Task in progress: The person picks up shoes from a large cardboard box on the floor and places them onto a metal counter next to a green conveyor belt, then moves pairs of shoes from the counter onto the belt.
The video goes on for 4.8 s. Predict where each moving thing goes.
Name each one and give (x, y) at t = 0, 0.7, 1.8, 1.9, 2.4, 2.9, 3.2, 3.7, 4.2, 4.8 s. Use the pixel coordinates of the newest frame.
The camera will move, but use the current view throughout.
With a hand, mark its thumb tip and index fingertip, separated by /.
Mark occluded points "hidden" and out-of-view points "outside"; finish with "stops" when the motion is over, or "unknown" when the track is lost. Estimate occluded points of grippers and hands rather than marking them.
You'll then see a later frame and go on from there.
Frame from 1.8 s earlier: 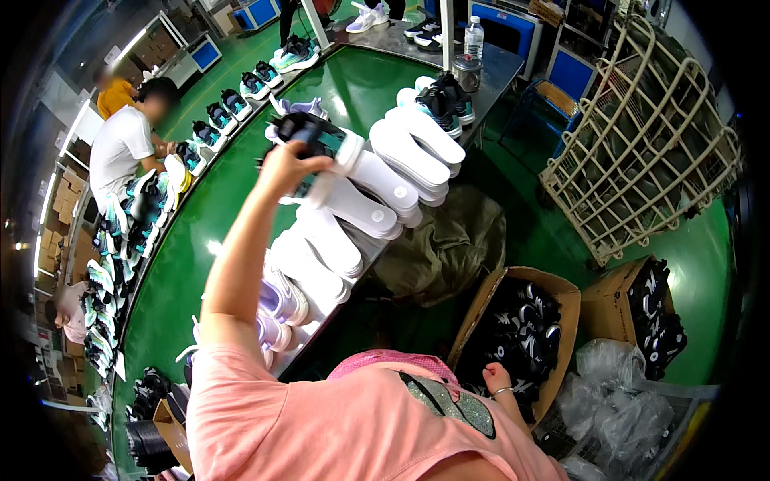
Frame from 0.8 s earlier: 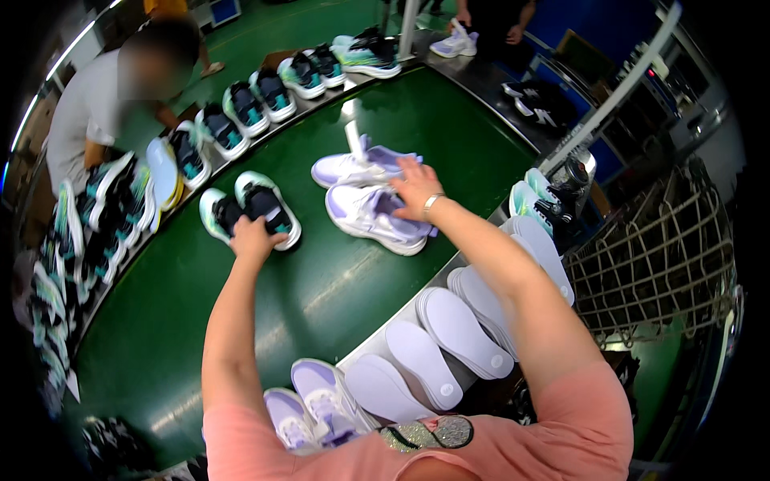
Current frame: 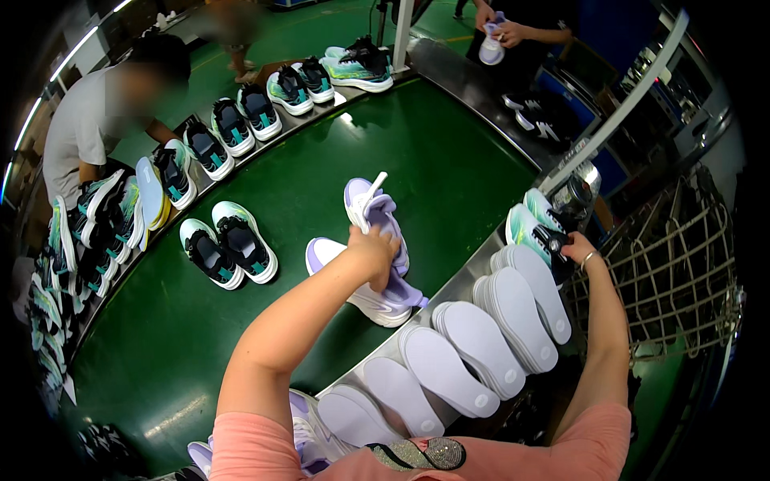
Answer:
pair of black and teal sneakers: (540, 232) (400, 132) (317, 200) (317, 200) (317, 200) (317, 200) hidden hidden hidden hidden
white and lavender sneaker: (359, 286) (332, 300) (324, 300) (334, 304) (434, 397) (445, 396) (441, 393) (507, 322) (325, 319) (266, 335)
white and lavender sneaker: (375, 225) (347, 251) (330, 243) (335, 240) (459, 323) (471, 341) (469, 341) (560, 257) (354, 254) (290, 297)
left hand: (372, 282)/(394, 237) (358, 299)/(364, 287) (220, 276)/(217, 260) (210, 313)/(211, 290) (323, 479)/(320, 460) (434, 363)/(430, 355) (421, 359)/(423, 353) (347, 465)/(330, 458) outside (238, 381)/(235, 365)
right hand: (563, 253)/(569, 237) (433, 136)/(441, 118) (355, 296)/(362, 281) (355, 284)/(367, 269) (480, 374)/(497, 364) (469, 382)/(477, 372) (466, 380)/(475, 367) (542, 306)/(540, 306) (363, 303)/(380, 287) (351, 388)/(352, 371)

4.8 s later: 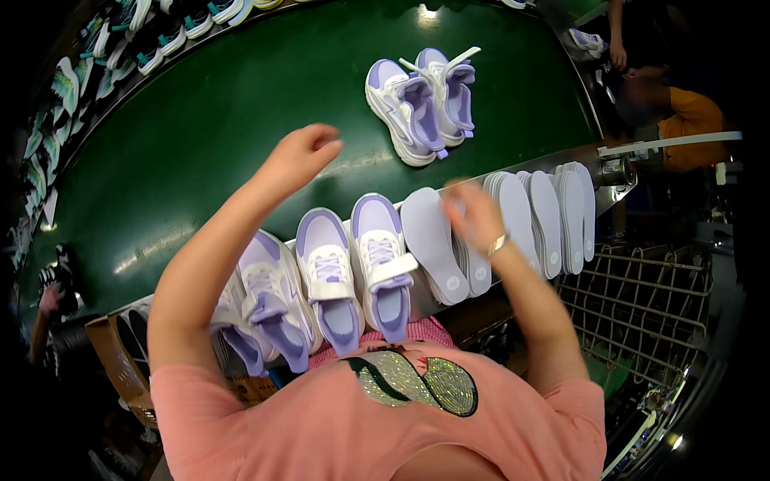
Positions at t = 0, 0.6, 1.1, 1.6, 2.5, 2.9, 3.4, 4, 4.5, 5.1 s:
white and lavender sneaker: (405, 112) (339, 115) (313, 128) (306, 130) (303, 130) (299, 133) (222, 161) (177, 174) stops
white insole: (434, 244) (445, 217) (333, 129) (334, 133) hidden hidden hidden hidden hidden hidden
white insole: hidden hidden hidden hidden hidden (475, 244) (475, 244) (475, 244) (475, 244) (492, 235)
left hand: (342, 150)/(335, 137) (339, 97)/(334, 93) (316, 102)/(314, 103) (310, 107)/(310, 109) (310, 133)/(303, 107) (309, 134)/(309, 115) (204, 133)/(177, 121) (371, 124)/(376, 119) (112, 43)/(107, 34) (324, 44)/(318, 28)
right hand: (444, 203)/(449, 189) (444, 250)/(457, 232) (355, 147)/(353, 143) (368, 155)/(366, 148) (334, 152)/(326, 136) (347, 180)/(345, 168) (486, 220)/(488, 205) (470, 261)/(489, 247) (474, 262)/(492, 248) (484, 264)/(498, 259)

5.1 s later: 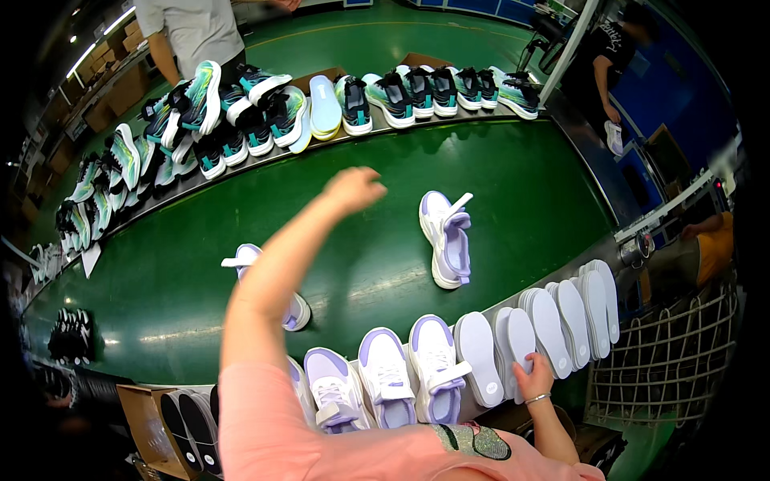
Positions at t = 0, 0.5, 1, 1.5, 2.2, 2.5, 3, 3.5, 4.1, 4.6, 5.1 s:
white and lavender sneaker: (445, 239) (434, 243) (400, 273) (389, 272) (376, 271) (382, 273) (383, 272) (275, 275) stops
white and lavender sneaker: (436, 369) (436, 369) (436, 369) (436, 369) (436, 369) (436, 369) (436, 369) (436, 376) (438, 283) (430, 254) (433, 248)
white and lavender sneaker: (386, 378) (386, 378) (386, 378) (386, 378) (386, 378) (386, 378) (386, 378) (389, 387) (389, 298) (387, 272) (388, 265)
white insole: (523, 345) (523, 334) (412, 278) (402, 283) hidden hidden hidden hidden hidden hidden hidden
left hand: (379, 189)/(371, 171) (450, 223)/(444, 218) (406, 246)/(400, 245) (389, 245)/(382, 243) (384, 247)/(378, 249) (374, 246)/(370, 247) (362, 236)/(358, 233) (367, 387)/(371, 359) (372, 277)/(375, 265) (382, 244)/(384, 240) (312, 407)/(296, 385)
right hand: (518, 368)/(530, 362) (525, 330)/(521, 339) (417, 286)/(423, 283) (421, 303)/(426, 295) (393, 291)/(392, 284) (396, 294)/(397, 289) (401, 305)/(392, 288) (458, 401)/(454, 368) (443, 263)/(440, 259) (442, 262)/(447, 246) (410, 281)/(423, 276)

